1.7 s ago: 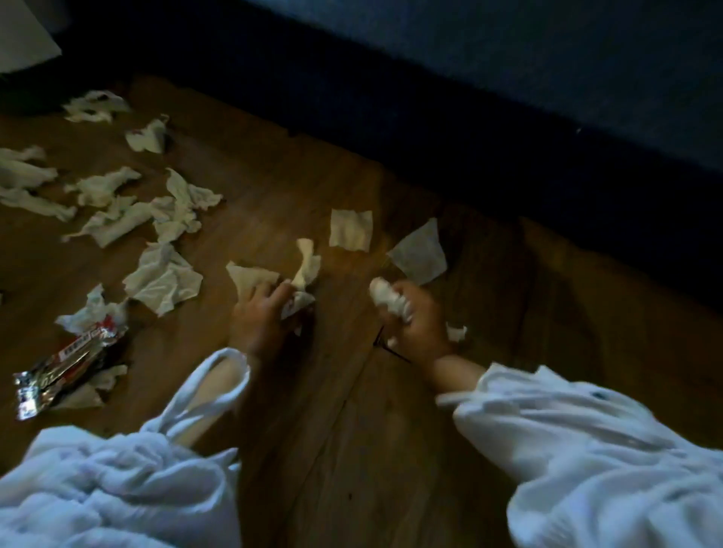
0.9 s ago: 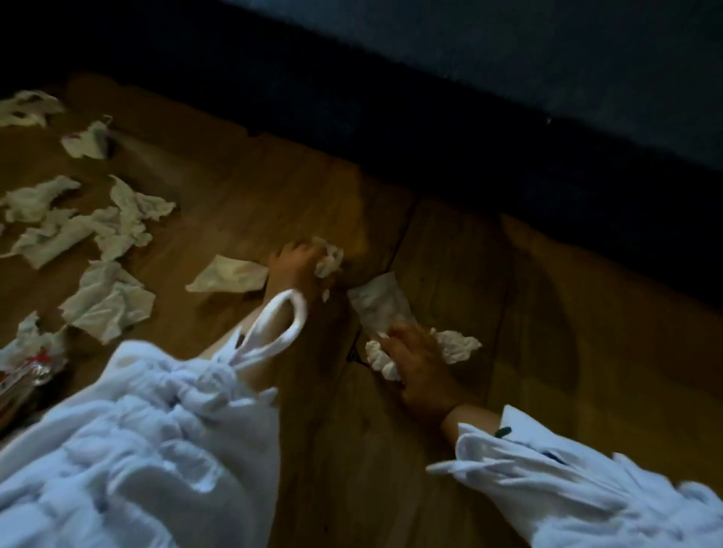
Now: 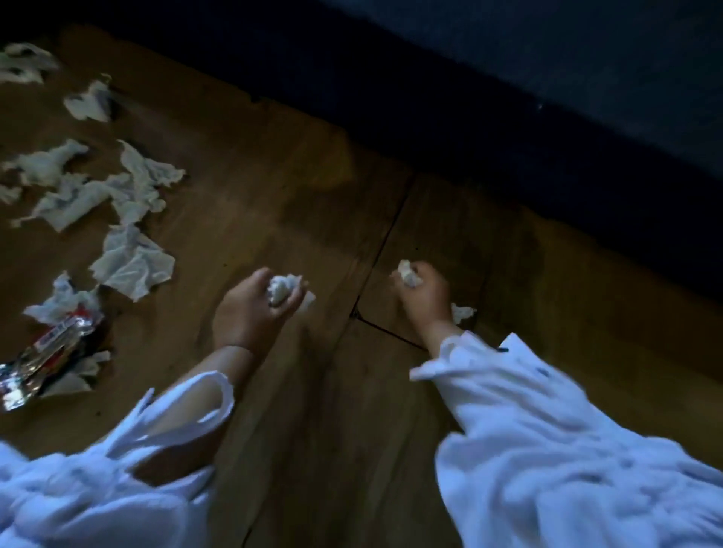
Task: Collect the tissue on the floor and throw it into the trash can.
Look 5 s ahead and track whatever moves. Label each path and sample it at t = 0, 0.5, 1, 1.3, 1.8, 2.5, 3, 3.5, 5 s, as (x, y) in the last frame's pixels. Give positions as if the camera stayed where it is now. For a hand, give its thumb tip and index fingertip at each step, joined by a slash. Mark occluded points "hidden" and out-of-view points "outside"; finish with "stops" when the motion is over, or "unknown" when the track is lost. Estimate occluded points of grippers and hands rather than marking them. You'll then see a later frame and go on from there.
crumpled white tissue wad: (287, 290) (152, 230) hidden hidden hidden hidden hidden hidden outside

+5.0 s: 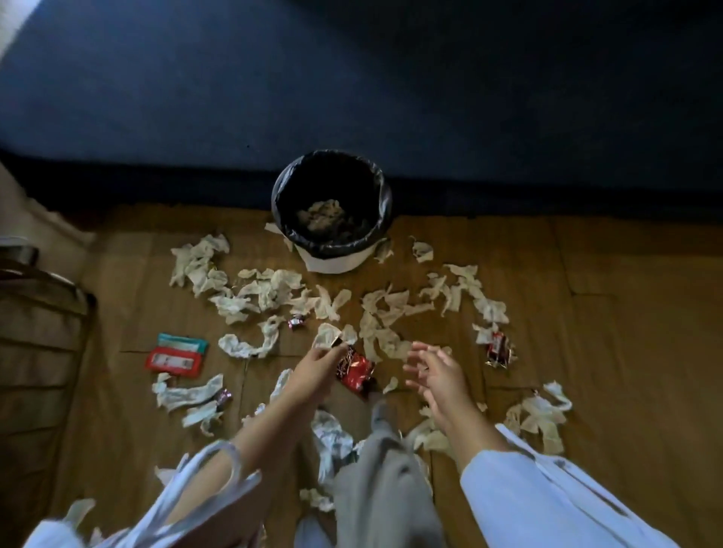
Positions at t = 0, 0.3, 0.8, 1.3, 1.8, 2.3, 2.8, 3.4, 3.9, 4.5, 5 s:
bunch of white tissue scraps: (329, 438) (329, 438) (329, 438) (329, 438) (329, 438) (332, 448) (327, 435) (340, 481) (314, 484) (318, 455) (318, 418)
crumpled white tissue wad: (401, 451) (401, 451) (401, 451) (401, 451) (390, 452) (387, 429) (430, 427) (422, 431) (444, 423) (367, 466) (388, 466)
left hand: (348, 343)/(347, 356) (378, 444)/(374, 453) outside (381, 534)/(351, 498) (380, 516)/(357, 475) (364, 495)/(358, 481) (359, 464)/(353, 447) (379, 508)/(362, 492) (353, 488)/(348, 490) (329, 478)/(328, 479) (334, 451)/(331, 435)
right hand: (422, 354)/(411, 348) (464, 448)/(451, 440) (488, 542)/(480, 541) (408, 541)/(385, 502) (388, 499)/(382, 484) (395, 463)/(389, 440) (440, 449)/(435, 435) (425, 468)/(423, 457) (438, 461)/(440, 445) (378, 499)/(367, 482) (392, 493)/(384, 484)

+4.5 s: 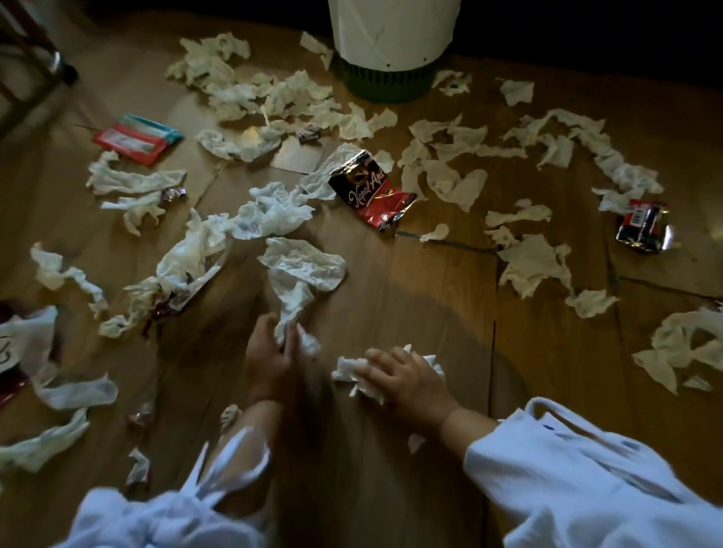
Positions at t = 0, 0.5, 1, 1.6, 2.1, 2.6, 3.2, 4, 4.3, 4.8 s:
bunch of white tissue scraps: (291, 328) (308, 291) (226, 409) (153, 388) (152, 468) (153, 317) (218, 249) (242, 263) (245, 223) (329, 6)
crumpled white tissue wad: (367, 373) (403, 390) (362, 347) (373, 368) (379, 369) (377, 375) (378, 370) (367, 271) (375, 203) (428, 65)
left hand: (290, 317)/(289, 323) (316, 306)/(318, 282) (255, 413)/(231, 384) (171, 378)/(141, 377) (174, 450)/(159, 469) (173, 300)/(118, 276) (235, 256)/(211, 207) (253, 276)/(255, 270) (270, 213)/(264, 234) outside
right hand: (374, 393)/(360, 365) (404, 405)/(391, 380) (354, 356)/(353, 335) (362, 386)/(366, 369) (363, 384)/(366, 369) (373, 403)/(357, 374) (373, 399)/(343, 356) (333, 250)/(338, 243) (349, 168)/(358, 166) outside

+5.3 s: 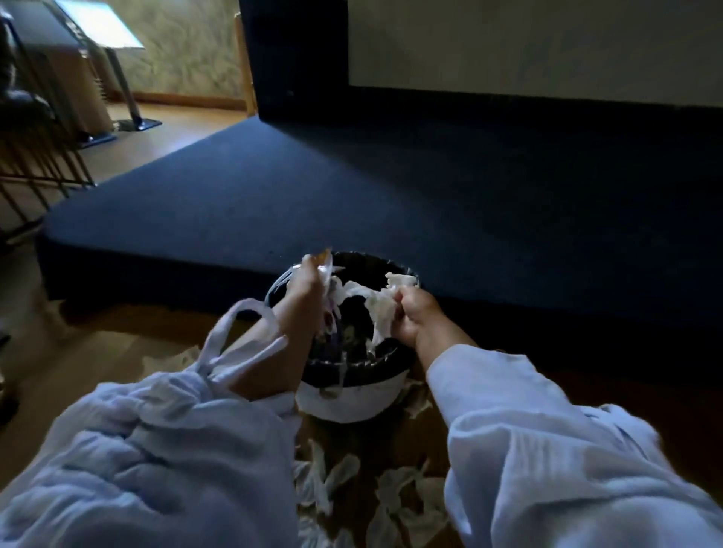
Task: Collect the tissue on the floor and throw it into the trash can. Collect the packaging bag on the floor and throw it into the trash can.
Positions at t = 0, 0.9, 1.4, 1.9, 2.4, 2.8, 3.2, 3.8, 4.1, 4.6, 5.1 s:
left hand: (316, 255)/(341, 280) (356, 344)/(361, 363) outside unknown
right hand: (395, 300)/(387, 294) (393, 372)/(378, 360) outside outside unknown

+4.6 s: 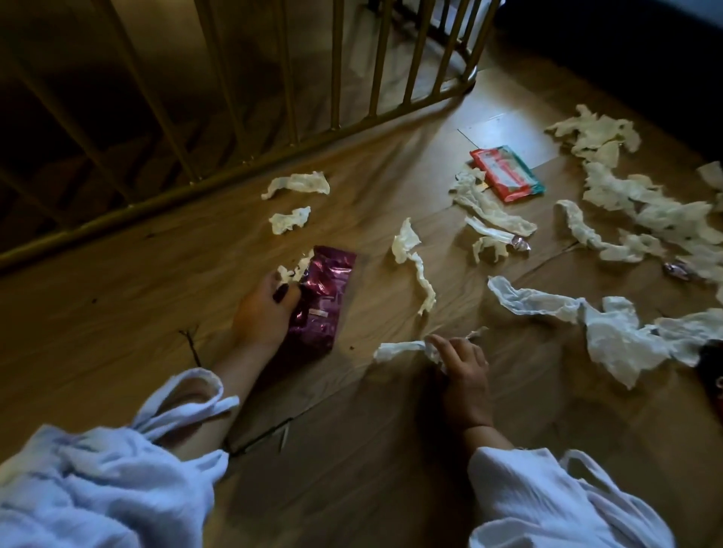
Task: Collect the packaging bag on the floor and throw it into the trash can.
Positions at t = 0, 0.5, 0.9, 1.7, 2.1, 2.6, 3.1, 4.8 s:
purple KIS mint bag: (319, 297) (284, 262) (317, 241) (324, 253) (327, 315) (569, 328) outside hidden
small white tissue wad: (294, 270) (273, 222) (302, 203) (313, 200) (321, 257) (652, 258) outside hidden
bunch of white tissue strips: (416, 350) (406, 264) (385, 257) (382, 263) (388, 372) (711, 368) outside hidden
left hand: (298, 280)/(287, 276) (278, 230)/(271, 243) (313, 216)/(303, 187) (314, 215)/(301, 204) (335, 256)/(321, 267) (630, 260)/(572, 264) outside outside
right hand: (433, 366)/(428, 344) (406, 256)/(411, 257) (382, 258)/(387, 232) (379, 257)/(386, 249) (397, 346)/(408, 354) (679, 259)/(635, 284) outside outside

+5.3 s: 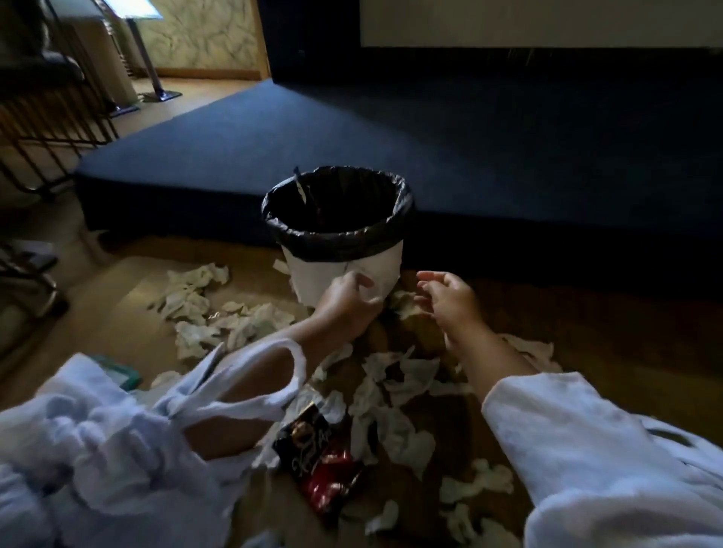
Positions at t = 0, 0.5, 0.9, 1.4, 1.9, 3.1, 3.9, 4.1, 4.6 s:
torn white tissue: hidden outside outside outside outside (505, 524) outside (375, 505) (343, 510)
small red and silver wrapper: hidden (619, 505) (619, 505) (619, 505) (619, 505) (619, 505) outside outside outside
left hand: (384, 294)/(373, 276) (404, 468)/(404, 458) (523, 546)/(529, 538) outside outside (500, 526)/(490, 471) outside (376, 503)/(375, 469) (340, 506)/(338, 489)
right hand: (428, 279)/(417, 274) (419, 446)/(413, 442) outside outside outside outside outside/(572, 541) outside outside

